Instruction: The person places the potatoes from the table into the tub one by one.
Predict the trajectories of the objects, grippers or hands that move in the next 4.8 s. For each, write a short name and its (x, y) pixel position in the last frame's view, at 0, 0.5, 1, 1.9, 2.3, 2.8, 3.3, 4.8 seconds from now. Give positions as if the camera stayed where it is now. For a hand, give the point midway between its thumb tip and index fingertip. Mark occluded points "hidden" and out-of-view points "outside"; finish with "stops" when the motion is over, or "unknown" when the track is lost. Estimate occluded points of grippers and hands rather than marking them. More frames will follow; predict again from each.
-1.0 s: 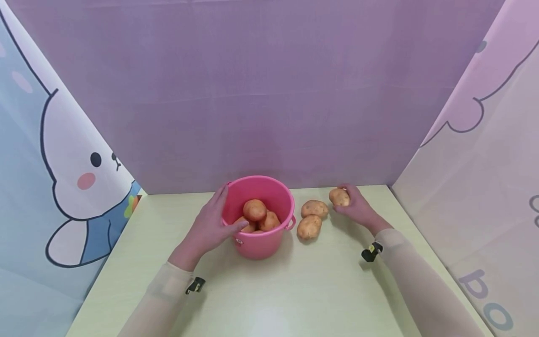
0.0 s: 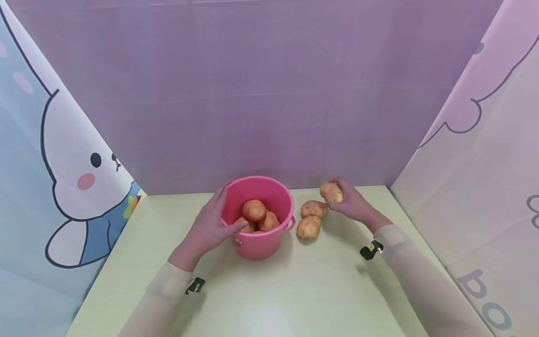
oval tan potato: (331, 193) (324, 191) (316, 188) (308, 186) (302, 186) (293, 188) (281, 191) (251, 202)
right hand: (325, 194) (318, 191) (309, 189) (300, 187) (295, 187) (286, 190) (273, 194) (243, 206)

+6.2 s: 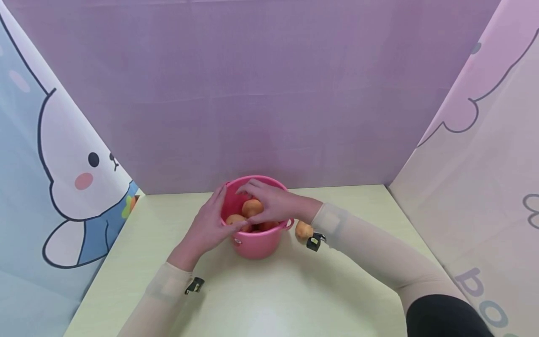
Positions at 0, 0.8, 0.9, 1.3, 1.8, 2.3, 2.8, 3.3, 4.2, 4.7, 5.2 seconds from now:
right hand: (239, 211) (251, 204) (255, 203) (279, 195) (299, 202) (308, 207) (311, 211) (310, 219) (302, 229) stops

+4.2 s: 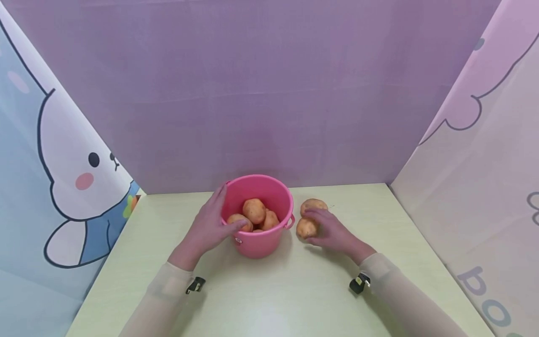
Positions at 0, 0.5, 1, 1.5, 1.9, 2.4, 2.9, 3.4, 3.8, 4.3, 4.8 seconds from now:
elongated tan potato: (307, 227) (306, 229) (307, 229) (309, 229) (310, 227) (312, 225) (313, 221) (315, 214) (316, 210) (317, 205) (318, 199)
right hand: (302, 228) (302, 230) (302, 230) (302, 231) (303, 229) (304, 225) (304, 223) (305, 217) (306, 214) (308, 210) (309, 204)

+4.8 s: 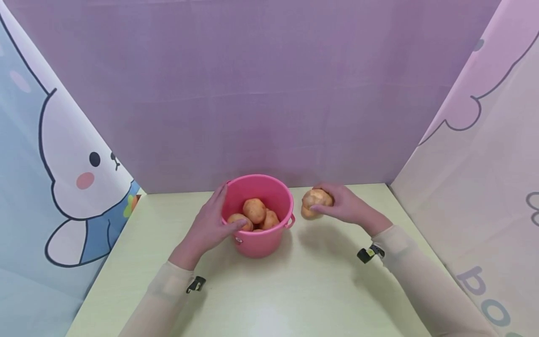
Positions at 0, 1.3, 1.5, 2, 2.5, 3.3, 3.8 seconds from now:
elongated tan potato: (318, 198) (304, 187) (300, 186) (291, 184) (283, 185) (272, 189) (269, 189)
right hand: (308, 204) (295, 193) (291, 192) (281, 190) (274, 190) (263, 193) (260, 193)

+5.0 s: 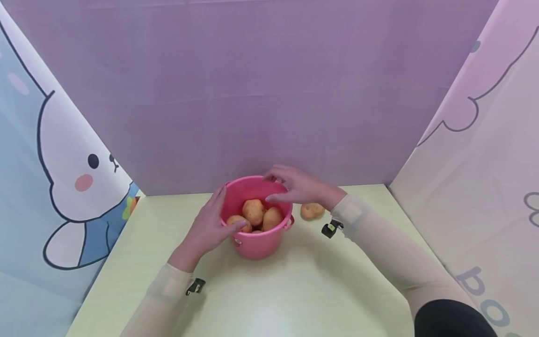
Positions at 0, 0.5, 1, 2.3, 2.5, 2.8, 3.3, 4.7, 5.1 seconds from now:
right hand: (263, 192) (273, 189) (290, 186) (305, 198) (305, 200) (305, 201) stops

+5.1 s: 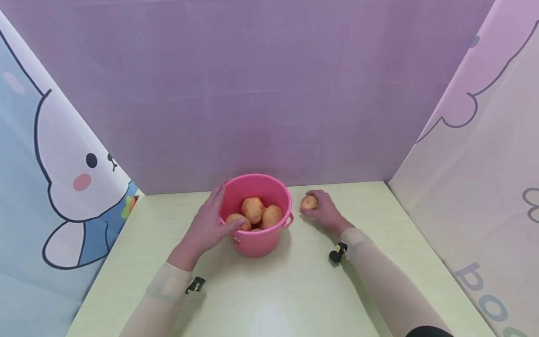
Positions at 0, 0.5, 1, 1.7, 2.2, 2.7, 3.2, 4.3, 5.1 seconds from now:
rounded tan potato: (309, 203) (311, 201) (312, 199) (313, 196) (312, 191) (312, 188) (313, 187) (304, 181) (291, 182)
right hand: (302, 203) (303, 201) (304, 200) (303, 197) (302, 192) (302, 189) (303, 187) (292, 183) (279, 185)

